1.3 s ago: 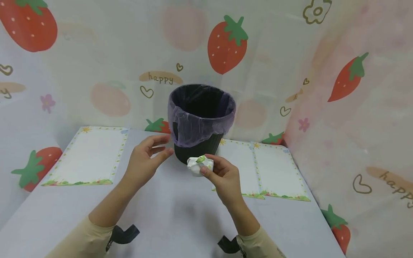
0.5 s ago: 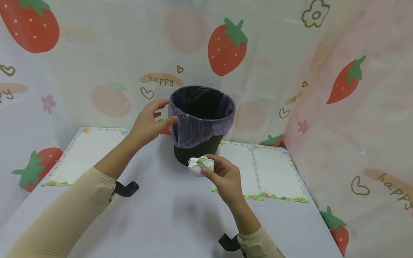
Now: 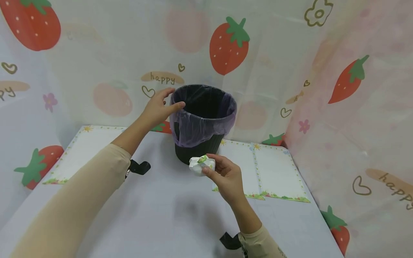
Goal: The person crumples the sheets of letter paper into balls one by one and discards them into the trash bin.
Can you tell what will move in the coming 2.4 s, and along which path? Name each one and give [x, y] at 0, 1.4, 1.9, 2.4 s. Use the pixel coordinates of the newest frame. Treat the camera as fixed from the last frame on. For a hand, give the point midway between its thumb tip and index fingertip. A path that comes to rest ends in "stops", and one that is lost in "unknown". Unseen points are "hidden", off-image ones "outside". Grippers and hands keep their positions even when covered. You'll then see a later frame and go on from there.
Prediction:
crumpled paper ball: [201, 165] [213, 148] [220, 130] [220, 108]
right hand: [203, 160] [213, 144] [220, 127] [220, 107]

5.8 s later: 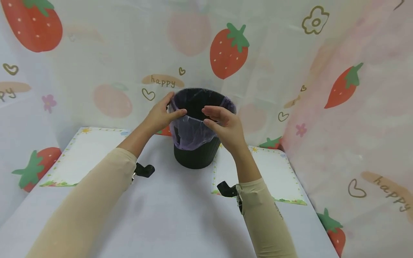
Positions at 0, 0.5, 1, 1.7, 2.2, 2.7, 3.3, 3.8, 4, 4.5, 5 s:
white letter paper with floral border: [88, 154] [88, 154] [88, 154] [88, 154] [88, 154] [96, 155] [100, 162] [110, 168] [116, 172] [122, 179] [128, 187]

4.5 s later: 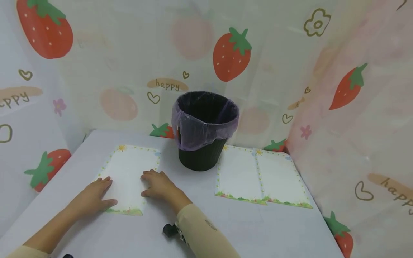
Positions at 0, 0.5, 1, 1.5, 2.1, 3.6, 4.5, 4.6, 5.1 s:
white letter paper with floral border: [127, 178] [133, 186] [136, 188] [138, 189] [136, 185] [137, 186] [153, 167] [157, 165] [185, 162]
left hand: [119, 188] [113, 195] [113, 201] [113, 201] [113, 201] [110, 190] [126, 174] [134, 172] [170, 162]
right hand: [144, 181] [154, 188] [162, 178] [163, 170] [162, 169] [162, 173] [177, 168] [182, 168] [202, 162]

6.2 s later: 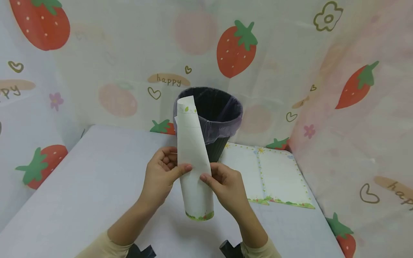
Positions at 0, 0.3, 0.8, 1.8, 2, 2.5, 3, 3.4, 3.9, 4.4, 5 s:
white letter paper with floral border: [194, 161] [195, 156] [196, 170] [205, 183] [199, 178] [196, 180] [196, 180] [196, 185] [192, 189] [197, 184] [204, 187]
left hand: [185, 155] [179, 151] [187, 159] [198, 176] [193, 170] [191, 161] [195, 171] [191, 175] [183, 165] [188, 167] [199, 182]
right hand: [199, 169] [201, 168] [201, 179] [202, 179] [202, 170] [195, 170] [193, 179] [191, 180] [204, 185] [196, 173] [203, 170]

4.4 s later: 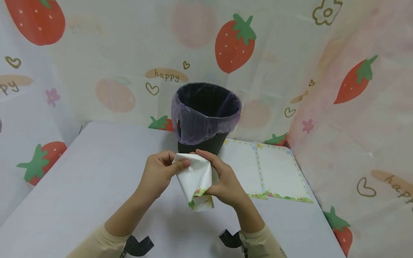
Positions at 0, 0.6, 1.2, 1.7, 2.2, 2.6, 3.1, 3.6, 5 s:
white letter paper with floral border: [196, 179] [203, 182] [200, 179] [197, 179] [197, 187] [190, 187] [181, 181] [195, 169] [192, 180]
left hand: [187, 162] [198, 177] [195, 167] [191, 164] [191, 166] [186, 163] [180, 155] [188, 158] [193, 173]
right hand: [194, 169] [202, 165] [201, 160] [197, 165] [194, 169] [190, 171] [188, 177] [193, 164] [191, 176]

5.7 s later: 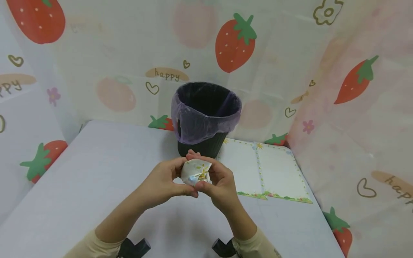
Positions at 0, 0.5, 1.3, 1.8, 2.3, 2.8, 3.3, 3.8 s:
white letter paper with floral border: [196, 172] [196, 165] [195, 164] [197, 167] [197, 175] [195, 174] [191, 163] [197, 162]
left hand: [196, 178] [194, 168] [194, 168] [198, 170] [196, 174] [202, 172] [195, 161] [195, 162]

